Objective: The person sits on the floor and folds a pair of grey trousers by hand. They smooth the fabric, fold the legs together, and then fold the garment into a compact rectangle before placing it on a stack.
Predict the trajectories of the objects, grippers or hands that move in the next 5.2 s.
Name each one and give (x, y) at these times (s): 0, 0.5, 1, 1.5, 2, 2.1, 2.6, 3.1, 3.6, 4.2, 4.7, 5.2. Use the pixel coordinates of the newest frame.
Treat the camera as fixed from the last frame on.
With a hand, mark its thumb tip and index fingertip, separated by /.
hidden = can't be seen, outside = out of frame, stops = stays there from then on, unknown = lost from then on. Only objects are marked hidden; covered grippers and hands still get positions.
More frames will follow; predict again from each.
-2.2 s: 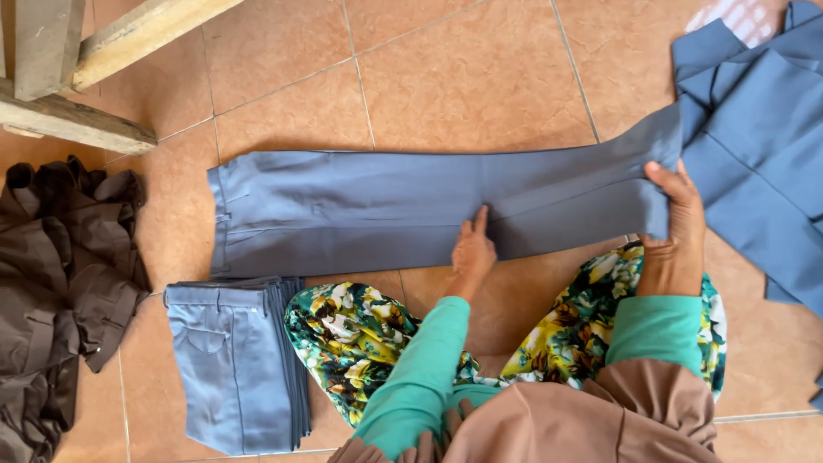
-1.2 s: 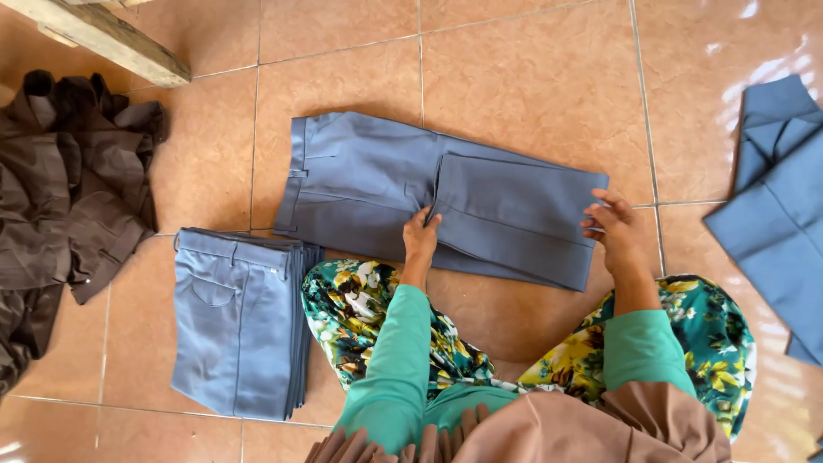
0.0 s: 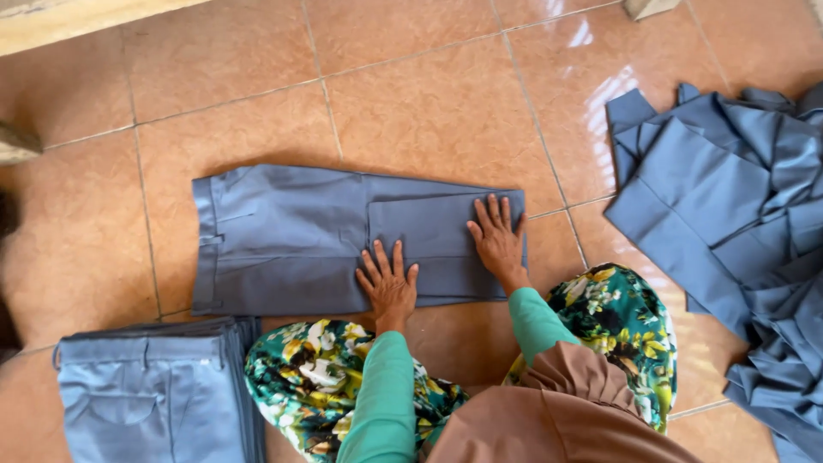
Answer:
grey-blue trousers: (360, 239) (362, 240) (442, 245) (433, 243) (425, 240) (433, 237) (442, 228) (442, 228) (441, 241) (444, 239) (439, 232) (439, 232)
left hand: (415, 269)/(397, 245) (412, 269)/(394, 243) (507, 257)/(499, 243) (373, 253)/(362, 255) (358, 282)/(344, 269) (372, 289)/(351, 274) (409, 265)/(396, 244) stops
right hand: (473, 222)/(479, 200) (499, 262)/(517, 240) (535, 228)/(550, 193) (450, 263)/(450, 242) (464, 277)/(465, 252) (483, 260)/(479, 238) (425, 264)/(427, 239) (409, 243)/(403, 219) (449, 174)/(450, 169) (460, 134)/(478, 149) (451, 241)/(458, 215) (496, 265)/(515, 229)

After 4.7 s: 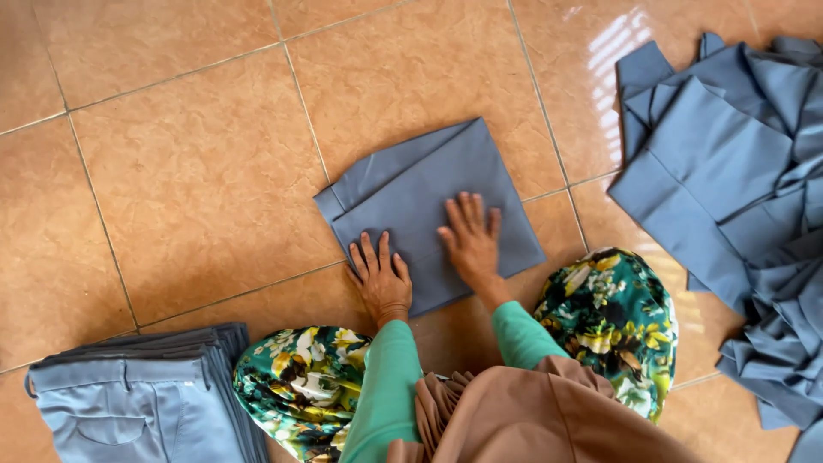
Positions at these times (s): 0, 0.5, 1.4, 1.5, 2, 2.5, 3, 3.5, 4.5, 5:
grey-blue trousers: (431, 212) (431, 212) (440, 223) (436, 237) (390, 269) (420, 213) (434, 224) (434, 224) (429, 222) (412, 248)
left hand: (396, 256)/(386, 233) (395, 256)/(385, 235) (406, 281)/(380, 276) (395, 289)/(387, 277) (399, 266)/(348, 255) (416, 270)/(423, 279) (375, 293)/(342, 285) (435, 268)/(420, 241) (464, 286)/(452, 290) (410, 310)/(390, 298)
right hand: (442, 229)/(448, 201) (490, 251)/(510, 212) (489, 299)/(492, 242) (488, 300)/(483, 245) (462, 290)/(456, 278) (472, 268)/(481, 239) (511, 252)/(523, 231) (468, 260)/(476, 229) (491, 254)/(506, 229) (491, 213)/(495, 201)

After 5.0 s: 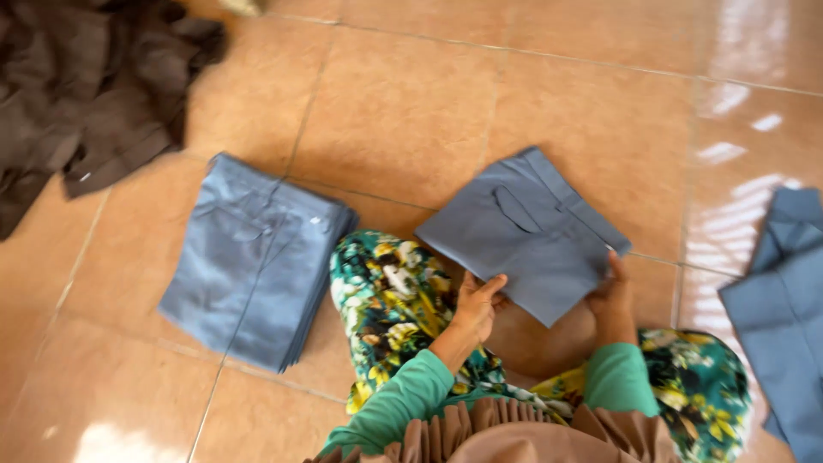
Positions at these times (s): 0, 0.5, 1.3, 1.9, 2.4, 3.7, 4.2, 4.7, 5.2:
grey-blue trousers: (525, 235) (449, 207) (239, 268) stops
left hand: (505, 275)/(487, 261) (377, 236)/(367, 205) (218, 351)/(188, 352) (270, 271)/(240, 254) (301, 258)/(275, 240) (531, 245)/(528, 214) (735, 328)/(759, 304) outside outside
right hand: (607, 244)/(608, 245) (532, 167)/(543, 151) (314, 234)/(327, 206) (287, 256)/(271, 230) (310, 251)/(295, 223) (547, 250)/(568, 225) (732, 349)/(781, 343) outside outside

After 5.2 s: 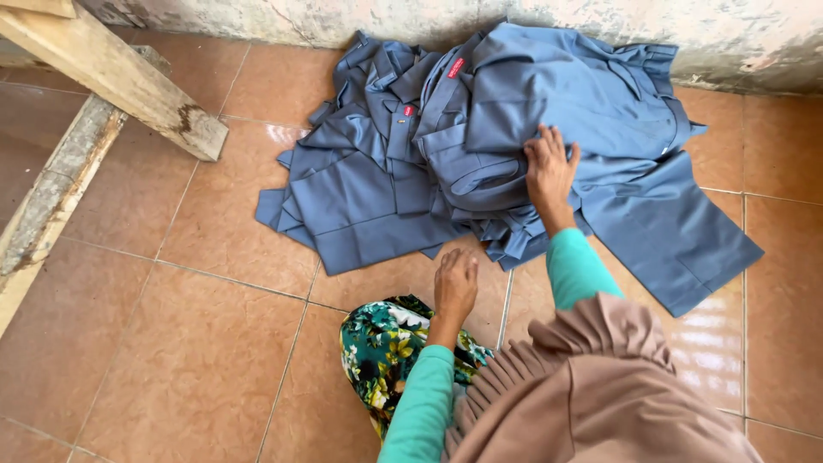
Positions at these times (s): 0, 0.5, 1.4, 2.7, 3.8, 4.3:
grey-blue trousers: (566, 109) (534, 205) (478, 209) (365, 201) (338, 283) (288, 363)
left hand: (476, 259)/(471, 248) (440, 266)/(438, 269) (457, 322)/(429, 271) (271, 304)/(279, 307) (230, 462)/outside outside
right hand: (525, 150)/(527, 149) (449, 294)/(443, 287) (460, 184)/(457, 174) (294, 164)/(304, 162) (307, 417)/(275, 419) (293, 447)/(277, 454)

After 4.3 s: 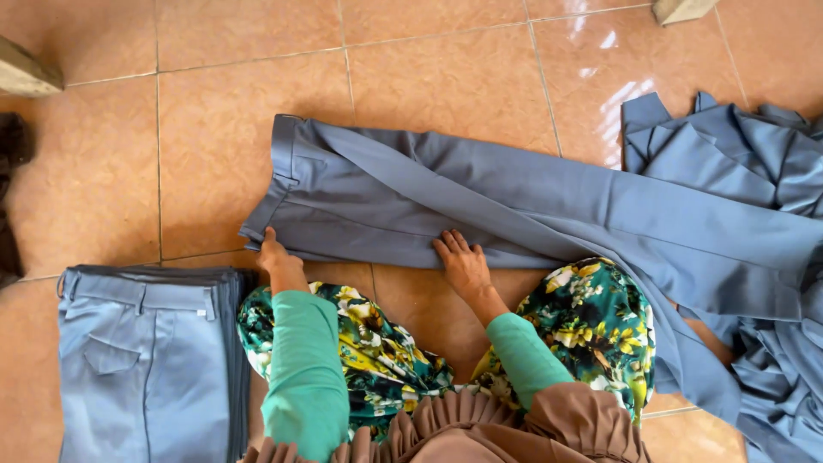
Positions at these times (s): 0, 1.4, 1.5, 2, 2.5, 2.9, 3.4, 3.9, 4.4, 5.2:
grey-blue trousers: (514, 212) (373, 199) (372, 199) (349, 199) (337, 203) (341, 201) (360, 201) (354, 202) (346, 197) (373, 203)
left hand: (267, 222)/(264, 246) (319, 225)/(324, 252) (336, 229)/(345, 260) (321, 224)/(331, 222) (315, 225)/(280, 211) (360, 195)/(370, 174) (345, 153)/(342, 146) (340, 141)/(336, 137) (358, 148)/(364, 123) (365, 142)/(358, 139)
right hand: (449, 253)/(435, 242) (469, 246)/(454, 229) (473, 243)/(459, 225) (473, 262)/(460, 230) (527, 264)/(521, 244) (532, 271)/(528, 263) (548, 184)/(559, 178) (530, 209)/(544, 202) (513, 218)/(527, 211) (571, 232)/(573, 216)

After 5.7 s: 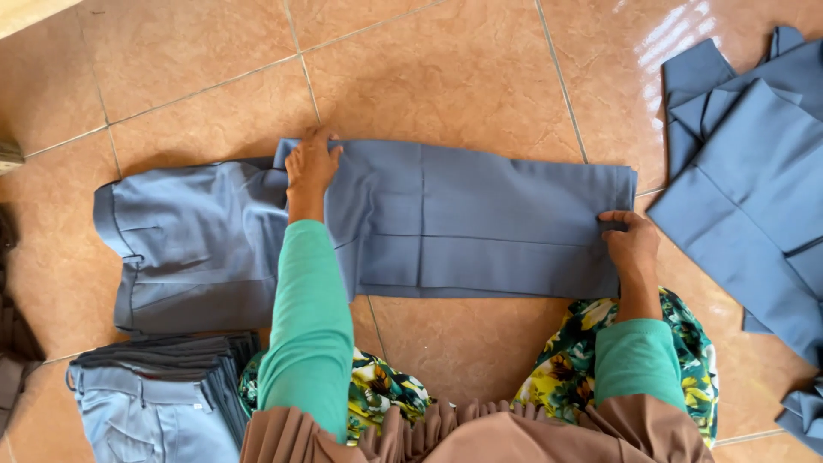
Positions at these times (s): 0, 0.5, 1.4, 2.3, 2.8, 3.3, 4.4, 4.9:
grey-blue trousers: (366, 231) (367, 231) (378, 227) (446, 259) (395, 277) (345, 250) (370, 243) (375, 243)
left hand: (338, 150)/(332, 139) (321, 178)/(316, 153) (400, 276)/(406, 270) (522, 280)/(527, 253) (491, 249)/(495, 232) (390, 262)/(370, 245) (364, 183)/(365, 167) (362, 168)/(360, 160)
right hand: (605, 236)/(604, 217) (623, 217)/(627, 199) (627, 229)/(630, 202) (784, 254)/(779, 217) (599, 257)/(617, 189) (464, 246)/(464, 228) (534, 187)/(527, 172) (530, 177)/(535, 163)

